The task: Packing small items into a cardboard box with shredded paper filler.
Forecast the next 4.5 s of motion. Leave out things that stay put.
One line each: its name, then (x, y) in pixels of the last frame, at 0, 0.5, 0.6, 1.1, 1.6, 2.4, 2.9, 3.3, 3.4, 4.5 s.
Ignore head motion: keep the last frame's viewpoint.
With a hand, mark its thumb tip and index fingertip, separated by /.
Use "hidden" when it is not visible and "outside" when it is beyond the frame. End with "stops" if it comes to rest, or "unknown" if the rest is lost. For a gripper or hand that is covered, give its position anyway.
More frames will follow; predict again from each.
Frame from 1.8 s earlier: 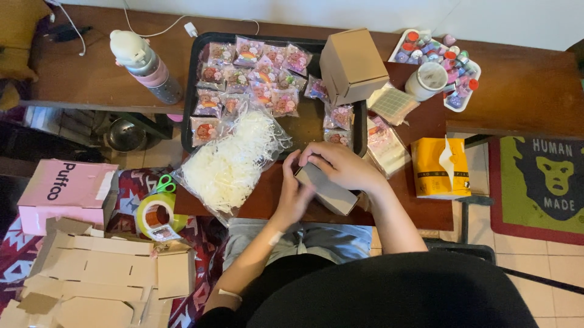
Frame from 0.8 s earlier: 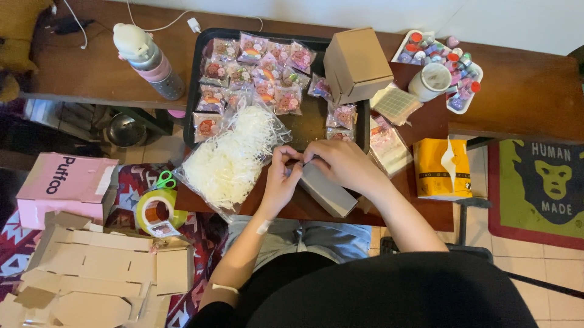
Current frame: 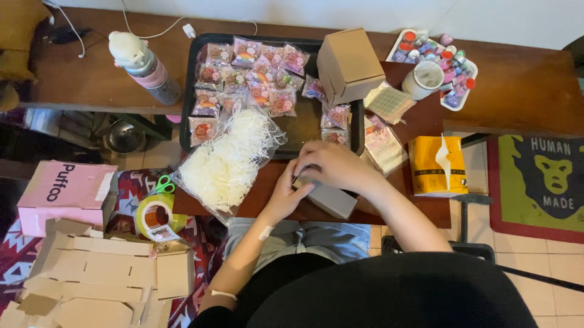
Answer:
small brown cardboard box: (328, 196) (325, 185) (324, 186) (324, 186) (323, 188) (323, 188) (323, 190) (323, 188) stops
left hand: (312, 185)/(306, 160) (310, 179)/(306, 155) (310, 177)/(305, 155) (309, 178)/(301, 160) (306, 176)/(301, 162) (294, 171)/(303, 160) (297, 172)/(304, 161) (293, 178)/(303, 166) (292, 181)/(302, 170) (310, 204)/(304, 192)
right hand: (304, 174)/(299, 171) (360, 207)/(356, 182) (362, 209)/(357, 181) (351, 193)/(345, 180) (351, 204)/(343, 182) (351, 207)/(344, 184) (351, 211)/(345, 192) (353, 201)/(349, 190) (355, 191)/(352, 182) (343, 205)/(354, 188)

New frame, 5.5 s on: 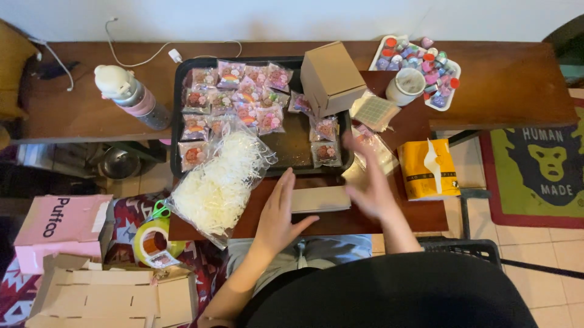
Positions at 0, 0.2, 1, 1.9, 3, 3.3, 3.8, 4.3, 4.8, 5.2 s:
small brown cardboard box: (319, 200) (312, 200) (270, 171) (338, 192) (317, 212) (313, 216) (321, 205) (325, 204) (317, 189) (313, 210)
small brown cardboard box: (334, 75) (334, 75) (330, 113) (298, 183) (315, 179) (317, 181) (339, 182) (325, 198) (311, 214) (269, 228)
small brown cardboard box: (321, 101) (321, 101) (325, 138) hidden hidden hidden hidden hidden hidden hidden
left hand: (317, 217)/(293, 174) (304, 213)/(292, 188) (277, 183)/(241, 174) (310, 194)/(298, 169) (298, 211)/(290, 171) (293, 198)/(295, 170) (315, 218)/(285, 186) (324, 230)/(296, 200) (303, 207)/(279, 169) (298, 235)/(268, 192)
right hand: (339, 187)/(352, 140) (314, 119)/(360, 69) (333, 156)/(362, 112) (319, 205)/(326, 168) (320, 221)/(341, 166) (321, 218)/(342, 166) (320, 212)/(344, 167) (343, 244)/(339, 174) (350, 203)/(339, 176) (349, 218)/(337, 178)

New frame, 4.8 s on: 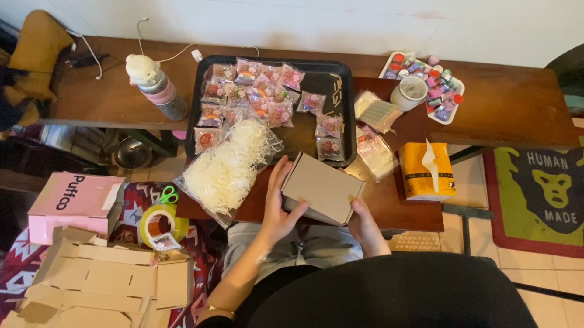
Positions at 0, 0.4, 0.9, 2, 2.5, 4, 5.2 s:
small brown cardboard box: (322, 187) (317, 205) (208, 268) (119, 248) (115, 227) (123, 202) (123, 202)
small brown cardboard box: (315, 210) (273, 219) (208, 233) (142, 261) (127, 246) (115, 231) (115, 231)
small brown cardboard box: hidden hidden hidden (151, 271) (134, 266) (135, 254) (135, 254)
flat die-cut cardboard box blank: (96, 282) (96, 282) (96, 282) (96, 282) (96, 282) (96, 282) (123, 261)
bunch of unfolded cardboard blanks with raised flaps: hidden hidden hidden (29, 314) (29, 314) (29, 314) (70, 247)
left hand: (308, 201)/(289, 163) (302, 224)/(277, 182) (187, 291)/(173, 246) (99, 246)/(102, 247) (92, 236)/(95, 237) outside (76, 301)/(54, 307)
right hand: (353, 204)/(343, 180) (351, 216)/(342, 181) (261, 269)/(243, 230) (144, 262)/(159, 239) (137, 267)/(144, 226) (137, 291)/(129, 289) (132, 232)/(131, 236)

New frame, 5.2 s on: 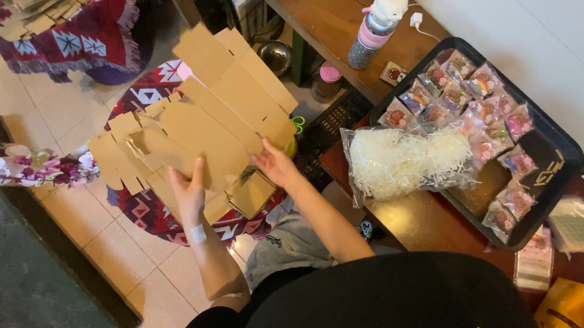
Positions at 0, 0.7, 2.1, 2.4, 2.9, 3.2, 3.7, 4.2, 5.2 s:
flat die-cut cardboard box blank: (239, 155) (248, 131) outside outside outside outside outside outside (583, 268)
bunch of unfolded cardboard blanks with raised flaps: (219, 114) (161, 143) (557, 109) outside outside outside stops
left hand: (197, 162)/(178, 151) (164, 162)/(151, 162) (399, 121)/(400, 110) (511, 135)/(510, 126) (502, 145)/(490, 102) (515, 206)/(526, 171) (451, 217)/(441, 207) (452, 220)/(452, 207) (410, 217)/(419, 207)
right hand: (265, 139)/(257, 140) (277, 146)/(275, 147) (581, 282)/(573, 274) outside outside/(580, 306) outside (521, 274)/(516, 263) (502, 273)/(507, 264) (511, 289)/(536, 277)

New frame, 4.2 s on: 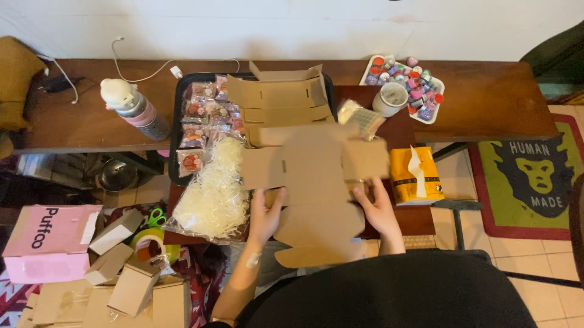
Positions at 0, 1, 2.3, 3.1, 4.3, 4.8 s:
flat die-cut cardboard box blank: (315, 191) (312, 179) (310, 204) (327, 192) (318, 200) (320, 210)
left hand: (286, 193)/(283, 182) (268, 213)/(277, 197) (265, 249)/(286, 193) (286, 228)/(287, 223) (303, 192)/(286, 183) (292, 185)/(283, 178)
right hand: (356, 190)/(357, 180) (368, 196)/(374, 174) (351, 189)/(373, 153) (374, 173)/(385, 157) (351, 176)/(354, 163) (351, 180)/(357, 171)

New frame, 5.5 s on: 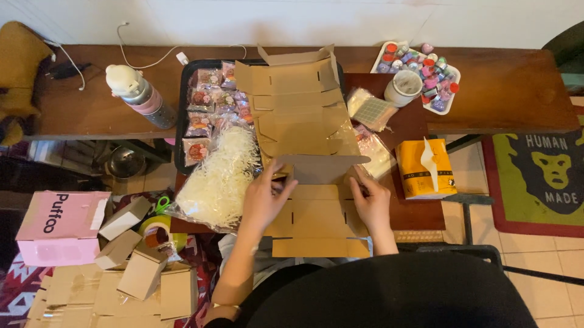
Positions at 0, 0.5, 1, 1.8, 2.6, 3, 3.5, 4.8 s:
left hand: (292, 180)/(274, 158) (275, 212)/(261, 196) (292, 214)/(281, 183) (299, 225)/(307, 183) (315, 218)/(305, 185) (307, 231)/(297, 187) (298, 263)/(301, 188) (298, 248)/(280, 190)
right hand: (352, 181)/(356, 166) (365, 177)/(369, 168) (365, 176)/(370, 168) (360, 180)/(365, 172) (359, 213)/(386, 183) (366, 206)/(373, 180) (353, 213)/(365, 182) (365, 234)/(373, 201)

